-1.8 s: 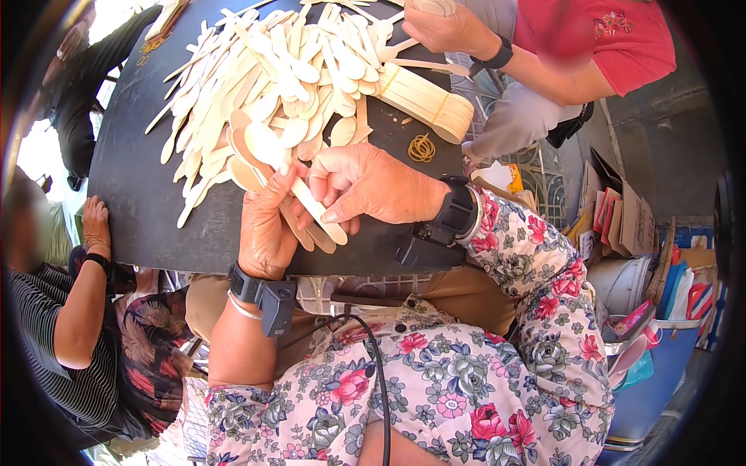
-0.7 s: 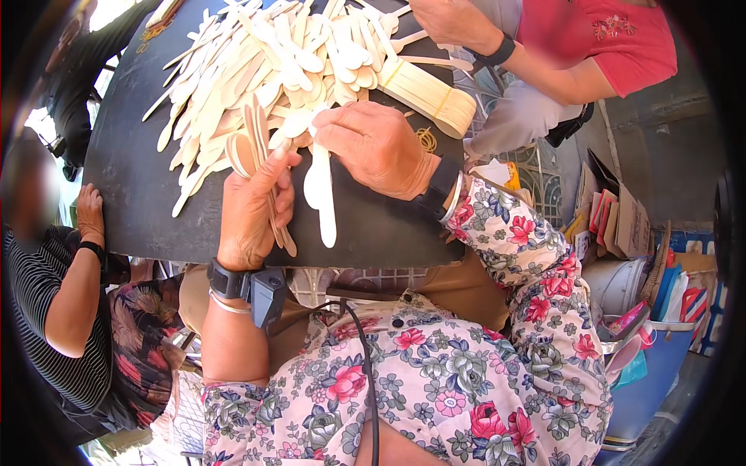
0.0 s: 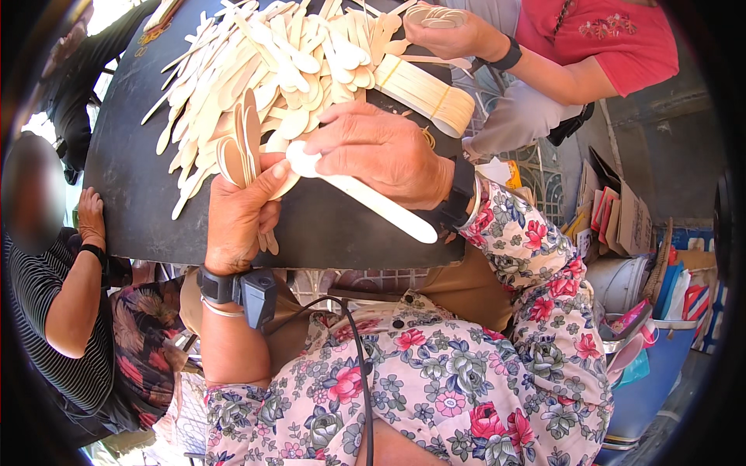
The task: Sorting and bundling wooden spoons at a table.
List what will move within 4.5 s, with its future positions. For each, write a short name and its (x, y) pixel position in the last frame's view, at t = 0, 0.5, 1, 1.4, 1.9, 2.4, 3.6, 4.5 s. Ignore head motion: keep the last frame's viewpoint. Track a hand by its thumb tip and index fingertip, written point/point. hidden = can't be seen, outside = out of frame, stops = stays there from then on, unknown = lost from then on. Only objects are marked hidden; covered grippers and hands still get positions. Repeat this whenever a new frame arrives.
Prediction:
stack of wooden spoons: (245, 161) (230, 162) (220, 160) (239, 157) (239, 161) (270, 186) (253, 175) (257, 164)
wooden spoon: (361, 193) (347, 215) (333, 175) (347, 182) (332, 168) (293, 177) hidden hidden
broken wooden spoon: hidden (331, 157) (403, 97) (466, 74) hidden hidden hidden hidden
small bunch of wooden spoons: hidden hidden hidden hidden hidden hidden (358, 78) (348, 161)
left hand: (280, 166)/(284, 165) (275, 174)/(271, 170) (258, 161)/(260, 157) (272, 161)/(274, 160) (275, 157)/(275, 155) (263, 154)/(282, 170) (263, 149)/(270, 171) (290, 158)/(295, 162)
right hand: (331, 178)/(328, 170) (377, 99)/(366, 86) (419, 84)/(409, 84) (493, 81)/(490, 74) (374, 169)/(379, 172) (336, 167)/(338, 172) (352, 58)/(361, 46) (361, 117)/(347, 96)

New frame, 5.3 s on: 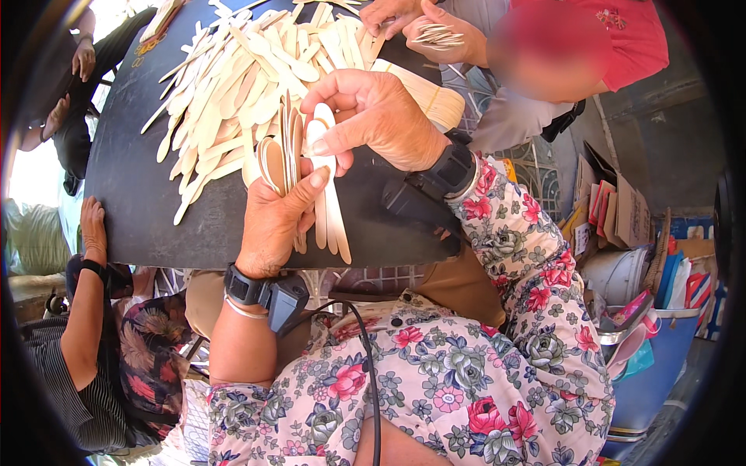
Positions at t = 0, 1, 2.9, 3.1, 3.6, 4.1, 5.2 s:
stack of wooden spoons: (283, 169) (284, 176) (280, 201) (274, 196) (245, 188) (229, 187) (280, 199)
pair of wooden spoons: hidden hidden hidden hidden (286, 91) (315, 154) (302, 205)
left hand: (321, 173)/(320, 173) (302, 167)/(320, 160) (303, 172)/(301, 175) (298, 167)/(297, 167) (264, 155)/(271, 152) (259, 159)/(248, 150) (304, 190)/(312, 182)
right hand: (321, 146)/(309, 118) (305, 125)/(299, 125) (367, 84)/(372, 82) (372, 69)/(378, 67) (332, 98)/(336, 104) (326, 119)/(323, 119) (313, 152)/(304, 144)

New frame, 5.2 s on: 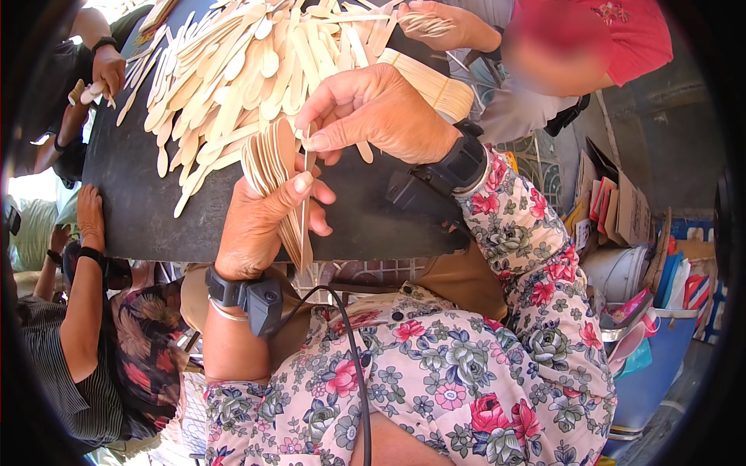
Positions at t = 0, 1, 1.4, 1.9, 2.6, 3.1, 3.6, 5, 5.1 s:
stack of wooden spoons: (280, 186) (256, 173) (260, 180) (252, 180) (247, 175) (239, 170) (235, 169) (243, 178) (251, 177)
wooden spoon: hidden (326, 104) (285, 160) (284, 161) hidden hidden hidden hidden hidden
wooden spoon: hidden hidden hidden hidden (310, 96) (321, 119) (311, 131) (318, 130) (328, 169)
left hand: (305, 177)/(314, 169) (274, 145)/(283, 145) (264, 145)/(281, 143) (271, 158)/(274, 137) (242, 137)/(256, 146) (241, 138)/(254, 141) (257, 138)/(259, 138) (249, 148)/(269, 154) (260, 150)/(282, 156)
right hand: (315, 139)/(305, 130) (345, 135)/(358, 130) (313, 163)/(304, 148) (301, 151)/(318, 166) (306, 137)/(332, 129) (325, 138)/(344, 124) (325, 150)/(336, 137) (366, 69)/(355, 67) (356, 90)/(344, 87)

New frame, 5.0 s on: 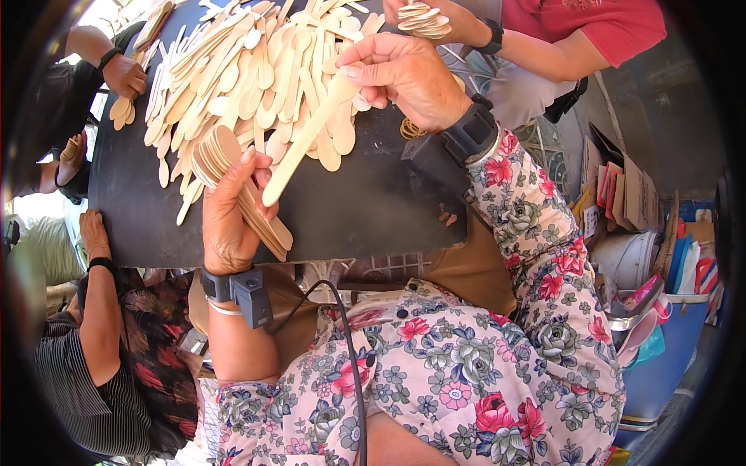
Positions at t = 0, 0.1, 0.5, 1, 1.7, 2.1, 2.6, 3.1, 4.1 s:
stack of wooden spoons: (239, 186) (247, 185) (287, 193) (287, 189) (287, 188) (284, 186) (281, 185) (292, 186) (297, 188)
wooden spoon: (309, 134) (321, 171) (299, 186) hidden hidden hidden hidden hidden hidden
left hand: (243, 157)/(263, 161) (254, 158)/(276, 162) (307, 178)/(315, 175) (308, 175)/(316, 177) (300, 166)/(319, 169) (299, 160)/(323, 160) (282, 171)/(323, 164) (314, 175)/(321, 167) (329, 184)/(325, 170)
right hand: (351, 69)/(341, 68) (342, 91)/(331, 89) (311, 124)/(303, 117) (294, 157)/(294, 149) (311, 145)/(294, 135) (322, 122)/(304, 123) (328, 115)/(305, 115) (315, 142)/(301, 131) (310, 131)/(300, 133)

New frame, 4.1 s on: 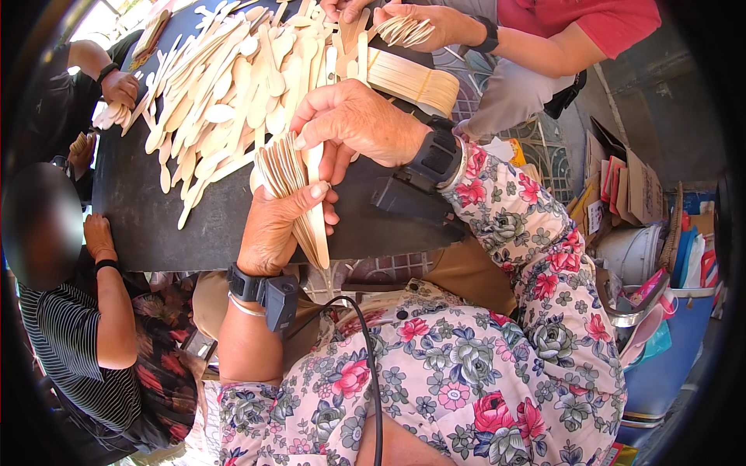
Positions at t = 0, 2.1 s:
stack of wooden spoons: (294, 192) (302, 207)
right hand: (304, 136)/(295, 139) (282, 203)/(269, 165)

